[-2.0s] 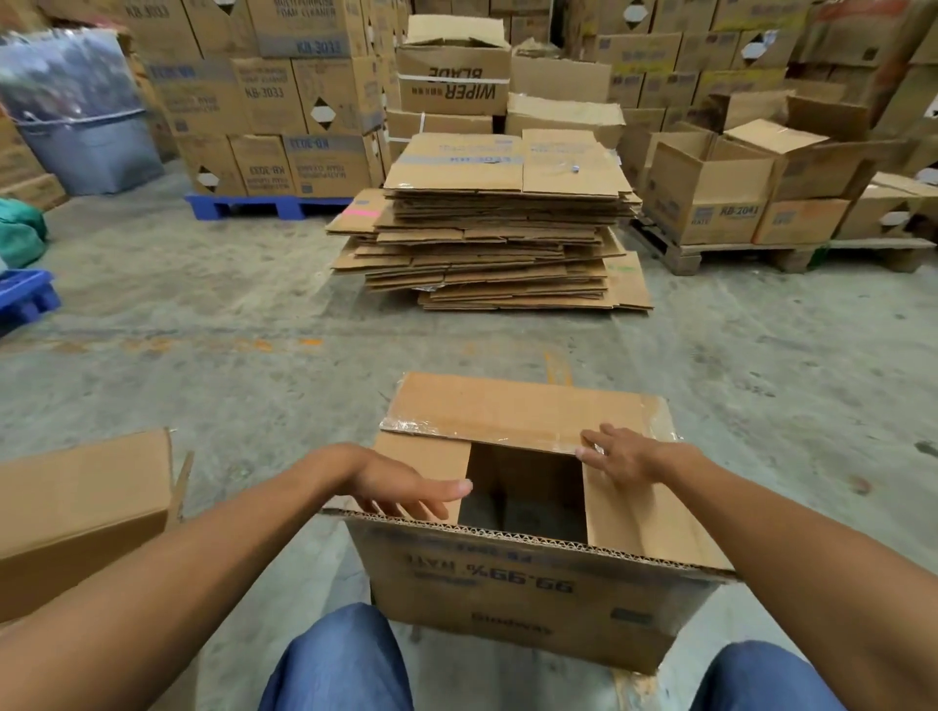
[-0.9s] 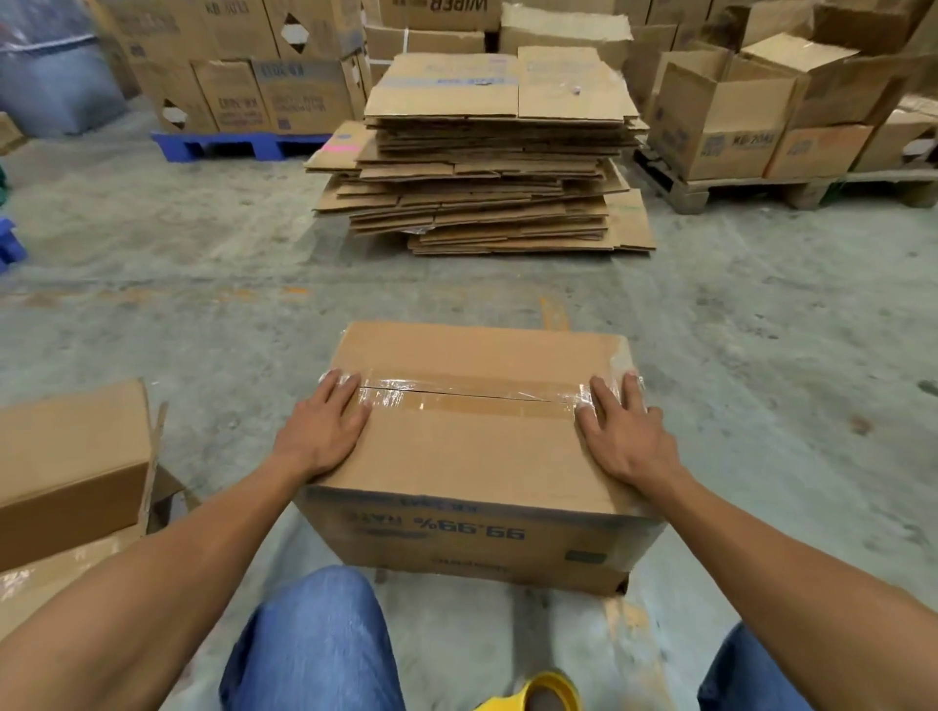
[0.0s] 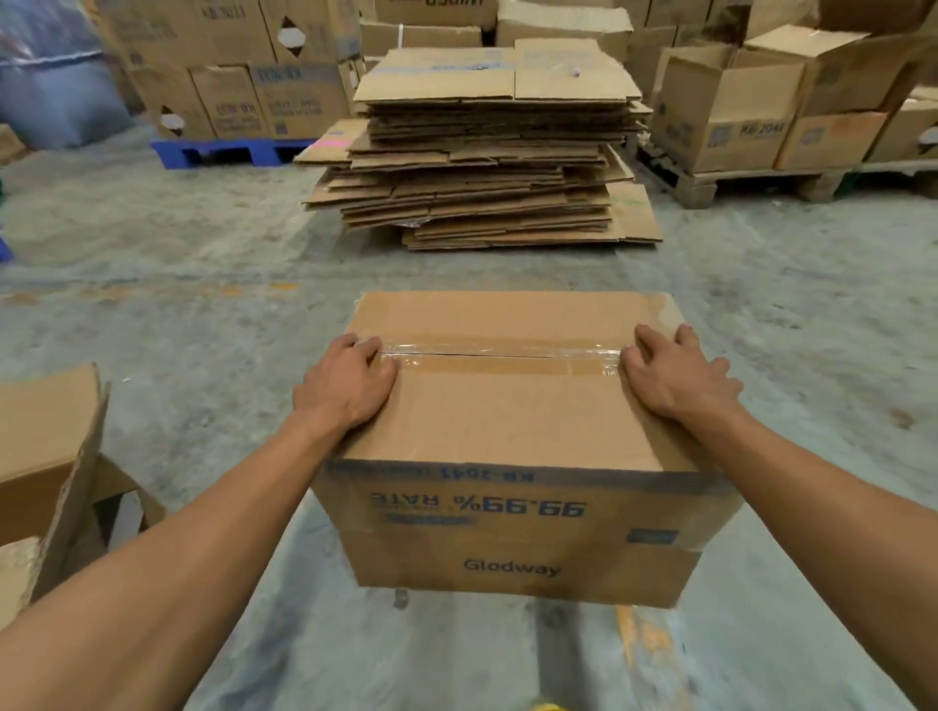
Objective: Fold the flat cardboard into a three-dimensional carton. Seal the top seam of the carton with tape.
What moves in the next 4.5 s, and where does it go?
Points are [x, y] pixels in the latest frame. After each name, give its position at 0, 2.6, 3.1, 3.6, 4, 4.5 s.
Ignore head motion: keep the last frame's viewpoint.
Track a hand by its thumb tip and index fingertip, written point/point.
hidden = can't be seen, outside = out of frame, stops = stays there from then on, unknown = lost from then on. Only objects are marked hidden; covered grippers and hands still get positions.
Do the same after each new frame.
brown cardboard carton with blue print: [520, 440] [532, 472] stops
yellow tape dispenser: [548, 707] [673, 365] [697, 378] [716, 389] [732, 395] [697, 434]
left hand: [395, 354]/[377, 338] [520, 283]/[547, 367] [620, 294]/[630, 360] [626, 351]/[634, 377] [602, 355]/[639, 382] [571, 421]/[575, 433]
right hand: [632, 345]/[640, 336] [711, 276]/[593, 271] unknown

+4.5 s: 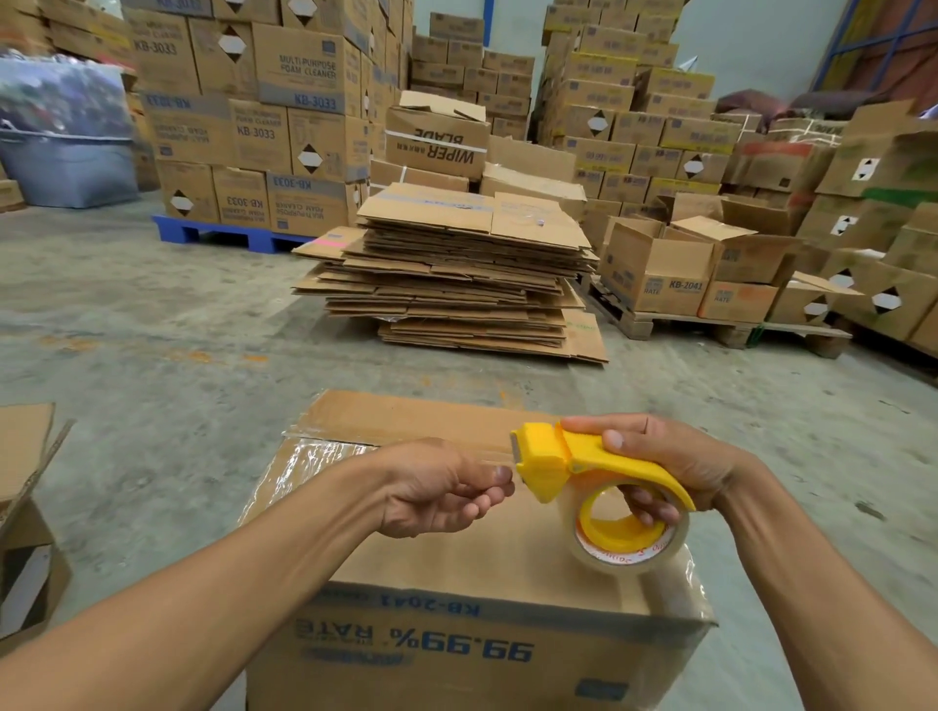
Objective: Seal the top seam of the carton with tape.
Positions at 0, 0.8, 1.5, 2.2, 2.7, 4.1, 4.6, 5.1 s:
yellow tape dispenser: [607, 491] [432, 417] [400, 432] [397, 434] [396, 435] [458, 453] [491, 465] [530, 468]
left hand: [513, 479]/[515, 490] [280, 419]/[277, 431] [267, 440]/[265, 448] [287, 437]/[280, 453] [286, 445]/[278, 459] [338, 473]/[343, 437] [346, 483]/[342, 431] [411, 506]/[398, 452]
right hand: [600, 437]/[553, 422] [393, 386]/[378, 384] [358, 407]/[349, 404] [355, 411]/[345, 409] [355, 412]/[345, 409] [423, 434]/[405, 428] [453, 456]/[435, 449] [497, 452]/[475, 447]

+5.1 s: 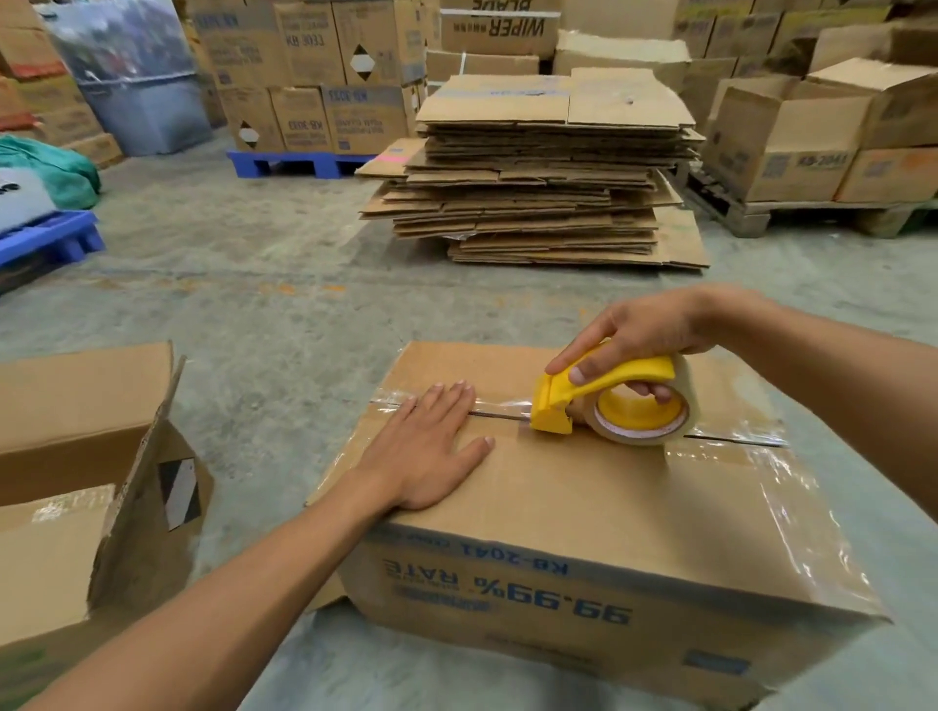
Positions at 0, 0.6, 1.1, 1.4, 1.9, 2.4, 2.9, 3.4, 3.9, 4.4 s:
brown cardboard carton with blue print: [586, 513] [586, 513] [586, 513] [586, 513] [586, 513] [586, 513] [586, 513] [586, 513] [586, 513] [613, 499]
yellow tape dispenser: [619, 399] [759, 408] [773, 406] [794, 385] [783, 429] outside outside outside outside [879, 484]
left hand: [488, 436]/[472, 382] [575, 459]/[566, 381] [660, 466]/[632, 385] [630, 441]/[614, 373] [624, 439]/[626, 392] [685, 473]/[672, 408] [869, 516]/[825, 420] [893, 526]/[871, 452] [910, 601]/[921, 541] [506, 382]/[468, 350]
right hand: [581, 382]/[554, 376] [704, 397]/[671, 380] [732, 368]/[687, 359] [748, 349]/[693, 344] [732, 410]/[692, 397] outside/[897, 426] outside/[923, 450] outside outside/[929, 534] [852, 428]/[875, 423]

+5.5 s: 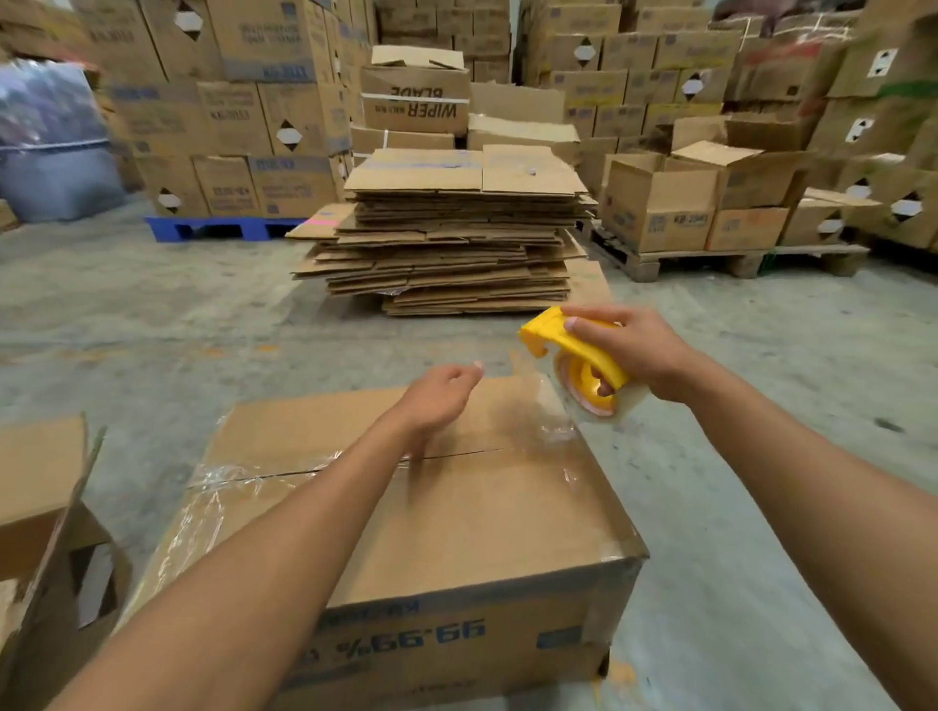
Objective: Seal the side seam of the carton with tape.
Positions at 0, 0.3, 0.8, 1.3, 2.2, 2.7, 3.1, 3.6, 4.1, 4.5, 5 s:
yellow tape dispenser: [583, 362] [559, 420] [602, 408] [624, 409] [656, 433] [700, 443] [692, 464] [622, 459] [574, 433] [563, 425] [570, 412]
left hand: [484, 360]/[486, 383] [480, 342]/[497, 385] [526, 365]/[539, 369] [544, 379]/[549, 388] [569, 419]/[573, 431] [607, 410]/[609, 419] [597, 418]/[601, 420] [573, 359]/[571, 367] [540, 350]/[539, 358] [537, 362]/[534, 368] [532, 324]/[533, 334]
right hand: [568, 320]/[562, 306] [551, 376]/[521, 360] [598, 352]/[569, 340] [622, 353]/[590, 339] [647, 382]/[613, 362] [708, 386]/[665, 370] [695, 411]/[660, 393] [608, 404]/[605, 384] [560, 381]/[562, 363] [552, 369]/[556, 359] [555, 362]/[556, 345]

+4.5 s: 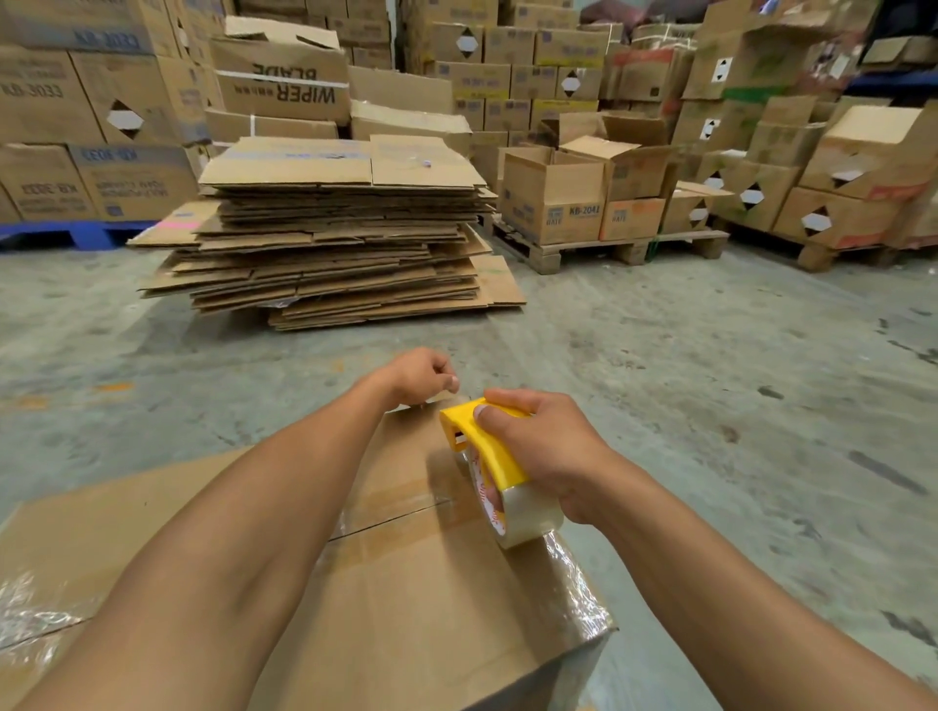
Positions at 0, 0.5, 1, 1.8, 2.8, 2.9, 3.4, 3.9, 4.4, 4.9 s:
yellow tape dispenser: [498, 469] [507, 456] [535, 521] [540, 565] [556, 574] [554, 574] outside outside [591, 682] [605, 699]
left hand: [457, 381]/[454, 389] [446, 338]/[449, 351] [400, 345]/[403, 343] [445, 385]/[453, 384] [465, 390]/[483, 370] [482, 430]/[505, 408] [478, 442]/[501, 417] [483, 451]/[501, 415] [538, 492]/[539, 510] [536, 492]/[536, 510]
right hand: [479, 402]/[481, 384] [482, 394]/[480, 370] [498, 443]/[490, 413] [513, 483]/[510, 450] [526, 493]/[519, 461] [527, 494]/[520, 462] [616, 700]/[592, 631] outside/[623, 694] [568, 610]/[556, 558] [593, 631]/[580, 568]

